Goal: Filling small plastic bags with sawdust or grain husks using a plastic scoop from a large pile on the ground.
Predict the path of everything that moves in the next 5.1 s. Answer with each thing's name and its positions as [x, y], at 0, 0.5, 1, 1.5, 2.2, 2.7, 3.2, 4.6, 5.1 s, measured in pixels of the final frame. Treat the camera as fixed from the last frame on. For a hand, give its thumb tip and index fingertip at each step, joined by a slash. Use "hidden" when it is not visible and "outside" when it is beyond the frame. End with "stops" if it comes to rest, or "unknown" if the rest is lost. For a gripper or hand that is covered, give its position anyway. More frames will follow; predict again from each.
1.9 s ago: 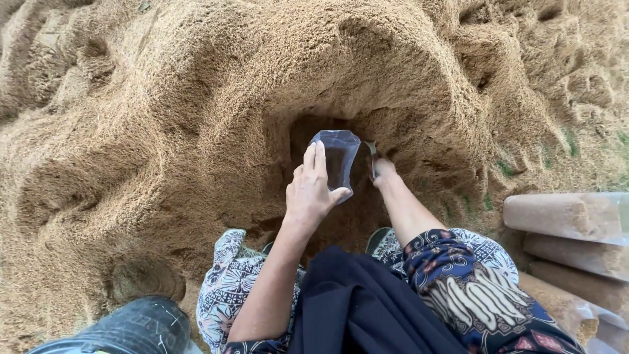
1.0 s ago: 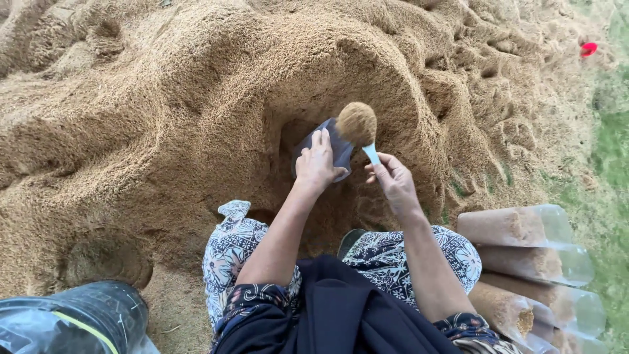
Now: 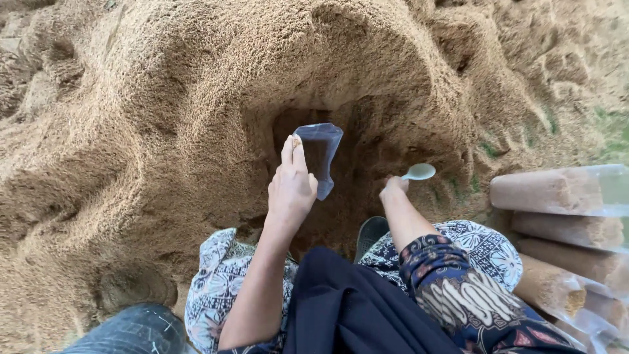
pale blue plastic scoop: [414, 174] [356, 139] [362, 132] [347, 157] [405, 180] [360, 151] [350, 143] [405, 158] [376, 139]
clear plastic bag: [318, 156] [321, 152] [323, 153] [325, 174] [320, 157] [328, 159] [318, 157] [321, 158] [330, 154]
left hand: [306, 180]/[296, 142] [309, 175]/[301, 137] [302, 173]/[304, 138] [309, 170]/[306, 141] [310, 176]/[309, 150] [314, 176]/[312, 149] [305, 174]/[305, 151] [308, 183]/[305, 158] [318, 180]/[315, 154]
right hand: [400, 177]/[405, 175] [357, 139]/[355, 135] [361, 147]/[358, 133] [359, 186]/[355, 167] [392, 186]/[400, 180] [356, 164]/[360, 156] [352, 157]/[346, 145] [395, 172]/[400, 164] [379, 143]/[379, 142]

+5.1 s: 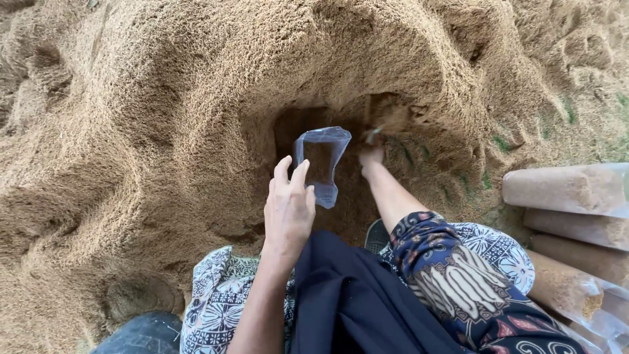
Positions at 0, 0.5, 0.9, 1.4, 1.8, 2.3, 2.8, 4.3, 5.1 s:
pale blue plastic scoop: [374, 135] [354, 142] [361, 148] [331, 169] [404, 133] [409, 143] [352, 148] [419, 156] [338, 150]
clear plastic bag: [321, 163] [314, 166] [310, 162] [307, 160] [313, 168] [319, 162] [316, 167] [323, 171] [311, 174]
left hand: [310, 191]/[305, 163] [302, 190]/[296, 159] [318, 188]/[300, 155] [325, 193]/[287, 151] [319, 207]/[284, 160] [327, 205]/[295, 154] [322, 204]/[293, 157] [333, 211]/[301, 167] [322, 205]/[297, 162]
right hand: [377, 140]/[378, 137] [353, 156]/[353, 140] [366, 176]/[361, 153] [351, 212]/[340, 188] [395, 168]/[397, 155] [406, 147]/[409, 144] [353, 158]/[356, 144] [410, 169]/[418, 159] [343, 161]/[342, 145]

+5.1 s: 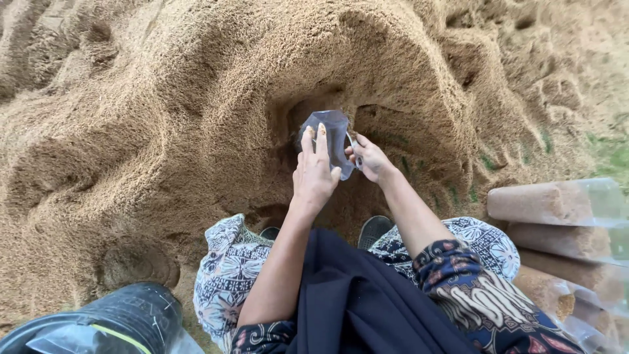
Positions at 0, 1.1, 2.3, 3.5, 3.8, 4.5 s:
pale blue plastic scoop: [351, 137] [363, 120] hidden [350, 135] [386, 114] [363, 169]
left hand: [336, 173]/[320, 129] [313, 170]/[308, 138] [355, 175]/[340, 152] [342, 183]/[351, 164] [341, 187]/[347, 160] [335, 162]/[344, 134]
right hand: [355, 146]/[354, 133] [388, 158]/[376, 145] [350, 163]/[353, 150] [374, 168]/[366, 154] [399, 155]/[392, 139] [375, 179]/[375, 175]

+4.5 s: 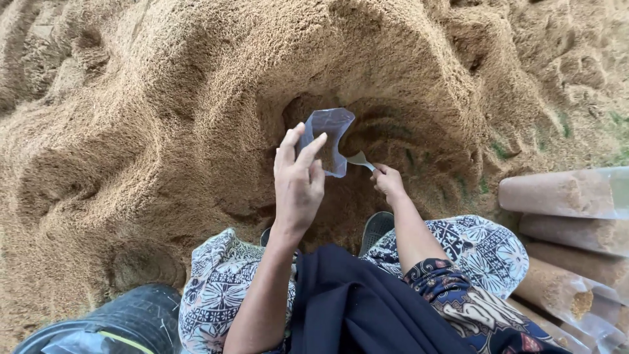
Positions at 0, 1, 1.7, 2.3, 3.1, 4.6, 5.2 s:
pale blue plastic scoop: [362, 161] [371, 119] [387, 104] [353, 83] [358, 128] [354, 87] [345, 144]
clear plastic bag: [327, 142] [319, 148] [319, 148] [319, 148] [319, 148] [316, 143] [314, 145]
left hand: [318, 167]/[325, 137] [289, 170]/[277, 135] [292, 160]/[273, 129] [307, 166]/[308, 131] [291, 171]/[283, 135] [318, 161]/[316, 152] [332, 170]/[299, 134]
right hand: [374, 172]/[374, 167] [383, 145]/[383, 135] [397, 131]/[397, 120] [359, 99]/[359, 93] [382, 154]/[378, 142] [366, 104]/[365, 96] [376, 154]/[370, 141]

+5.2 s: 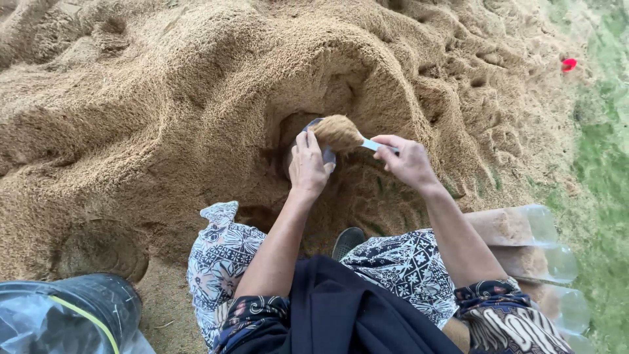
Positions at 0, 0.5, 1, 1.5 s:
pale blue plastic scoop: [353, 139] [382, 107] [346, 118] [357, 106]
clear plastic bag: [318, 145] [329, 142] stops
right hand: [378, 149]/[373, 139] [402, 129]/[398, 122] [352, 131]/[353, 130] [368, 120]/[367, 116]

